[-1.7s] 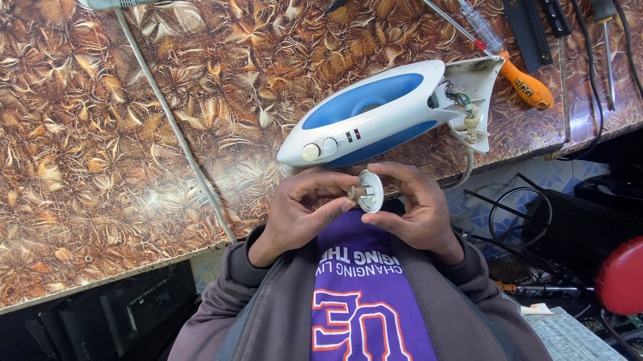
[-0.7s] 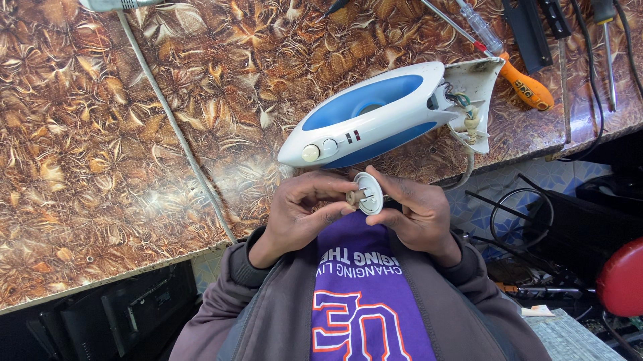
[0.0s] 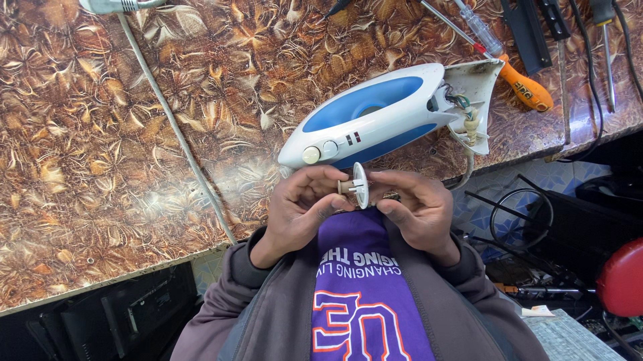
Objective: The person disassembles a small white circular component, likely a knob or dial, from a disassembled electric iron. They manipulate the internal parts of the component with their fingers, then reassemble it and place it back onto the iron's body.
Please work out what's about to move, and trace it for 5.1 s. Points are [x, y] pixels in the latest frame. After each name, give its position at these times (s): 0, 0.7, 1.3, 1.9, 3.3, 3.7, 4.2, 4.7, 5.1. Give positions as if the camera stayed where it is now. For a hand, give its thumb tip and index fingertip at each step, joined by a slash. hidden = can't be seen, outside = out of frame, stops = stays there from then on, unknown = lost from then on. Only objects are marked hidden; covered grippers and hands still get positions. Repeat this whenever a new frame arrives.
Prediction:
left hand: [343, 199]/[343, 174] [346, 197]/[347, 169] [352, 192]/[351, 166] [360, 192]/[363, 174] [321, 187]/[317, 212] [311, 194]/[321, 212] [339, 198]/[341, 172] [367, 218]/[367, 172] [364, 218]/[364, 176]
right hand: [381, 203]/[376, 172] [366, 209]/[375, 161] [358, 217]/[366, 160] [369, 198]/[365, 159] [371, 202]/[364, 158] [370, 202]/[363, 160] [366, 207]/[362, 165] [364, 221]/[366, 184] [373, 217]/[367, 184]

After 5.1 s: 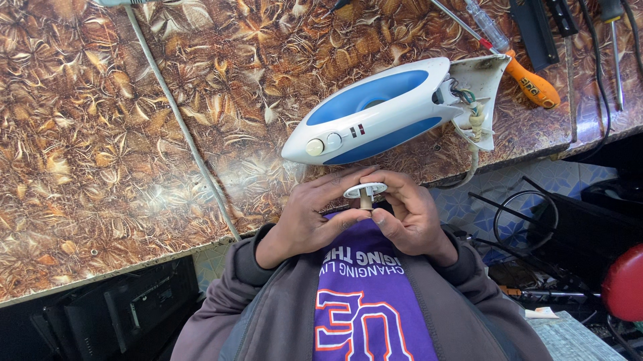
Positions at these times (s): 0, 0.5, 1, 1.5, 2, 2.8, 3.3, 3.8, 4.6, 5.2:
left hand: [368, 213]/[369, 171] [368, 214]/[371, 170] [368, 214]/[370, 170] [349, 195]/[367, 180] [357, 196]/[368, 179] [372, 215]/[368, 174] [374, 223]/[372, 166] [371, 226]/[366, 167] [369, 221]/[363, 165] [365, 200]/[370, 154]
right hand: [377, 213]/[372, 180] [376, 212]/[372, 180] [373, 212]/[371, 177] [365, 215]/[374, 162] [363, 201]/[370, 161] [365, 200]/[370, 189] [374, 200]/[383, 184] [374, 207]/[379, 183] [380, 201]/[379, 179] [377, 192]/[376, 173]

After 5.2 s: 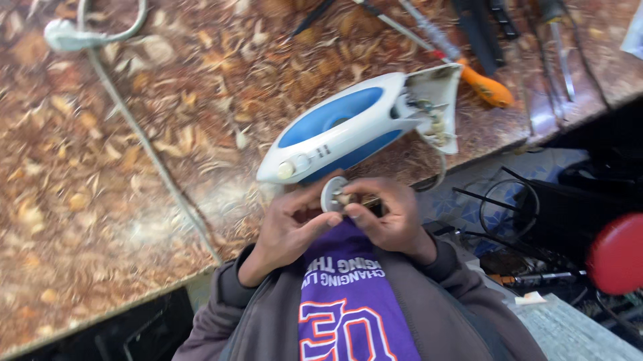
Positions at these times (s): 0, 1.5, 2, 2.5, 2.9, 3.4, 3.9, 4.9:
white round dial with brown stem: [336, 196] [331, 199] [324, 203] [329, 202] [331, 204] [334, 205] [371, 181] [379, 173]
left hand: [337, 214]/[338, 169] [340, 211]/[345, 184] [334, 216]/[335, 187] [334, 217]/[339, 183] [329, 214]/[340, 179] [335, 215]/[345, 195] [332, 223]/[343, 200] [320, 191]/[276, 135]
right hand: [348, 205]/[345, 186] [335, 216]/[334, 200] [337, 217]/[333, 194] [336, 219]/[332, 203] [341, 221]/[339, 200] [331, 221]/[328, 179] [357, 197]/[369, 164] [360, 177]/[340, 99]

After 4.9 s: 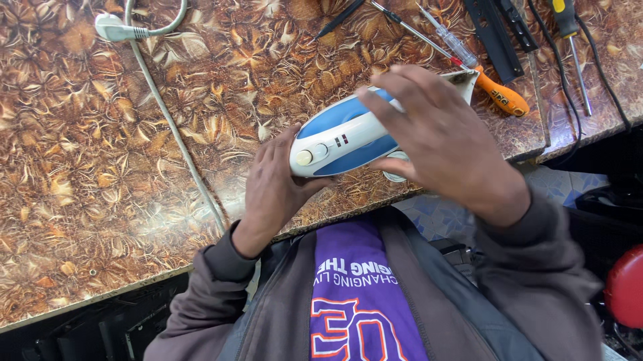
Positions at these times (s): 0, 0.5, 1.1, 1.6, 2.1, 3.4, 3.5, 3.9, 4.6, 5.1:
white and blue electric iron: [374, 129] [375, 127] [371, 125] [370, 129] [370, 122] [359, 133] [357, 134] [354, 137] [352, 134] [354, 130]
left hand: [335, 184]/[297, 127] [344, 182]/[290, 116] [339, 171]/[298, 126] [331, 184]/[307, 118] [332, 173]/[332, 104] [302, 192]/[280, 144] [299, 188]/[276, 148] [296, 183]/[273, 150] [270, 176]/[255, 143] [319, 187]/[277, 130]
right hand: [375, 170]/[363, 91] [374, 150]/[344, 119] [354, 131]/[337, 122] [367, 151]/[344, 116] [336, 165]/[340, 128] [334, 171]/[343, 135] [331, 176]/[348, 133] [338, 175]/[335, 126] [334, 167]/[347, 123] [329, 165]/[344, 124]

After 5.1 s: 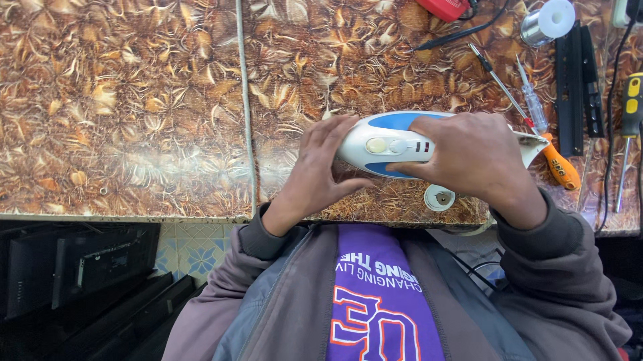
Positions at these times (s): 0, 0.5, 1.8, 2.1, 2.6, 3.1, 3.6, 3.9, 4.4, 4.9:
left hand: [374, 187]/[356, 119] [383, 176]/[387, 111] [386, 179]/[405, 122] [385, 177]/[406, 118] [401, 33]/[371, 56] [415, 74]/[387, 87] [468, 107]/[452, 124] [420, 103]/[442, 130] [401, 146]/[420, 128] [412, 146]/[421, 134]
right hand: [392, 169]/[418, 137] [412, 159]/[418, 141] [400, 209]/[415, 226] [392, 186]/[405, 205] [384, 191]/[406, 206] [391, 190]/[405, 213] [385, 192]/[400, 213] [380, 192]/[398, 209] stops

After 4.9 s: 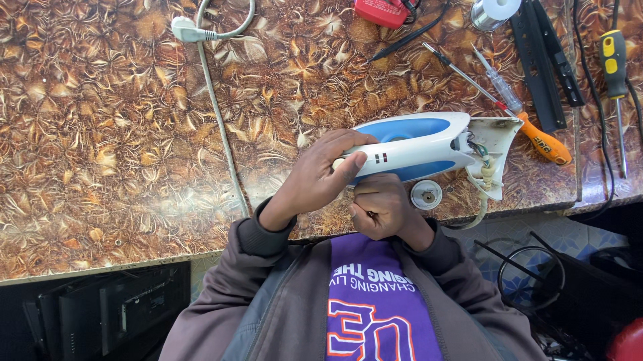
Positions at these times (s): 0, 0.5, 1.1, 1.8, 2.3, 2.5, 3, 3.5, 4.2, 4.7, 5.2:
left hand: [363, 158]/[377, 143] [369, 160]/[375, 138] [374, 169]/[375, 153] [372, 164]/[364, 157] [370, 161]/[364, 154] [368, 162]/[367, 154] [365, 161]/[367, 153] [350, 159]/[376, 143] [358, 162]/[373, 148] [364, 161]/[368, 151] [373, 169]/[363, 155]
right hand: [346, 201]/[373, 217] [354, 199]/[381, 216] [358, 202]/[384, 215] [360, 198]/[385, 218] [354, 202]/[382, 215] [351, 202]/[380, 217] stops

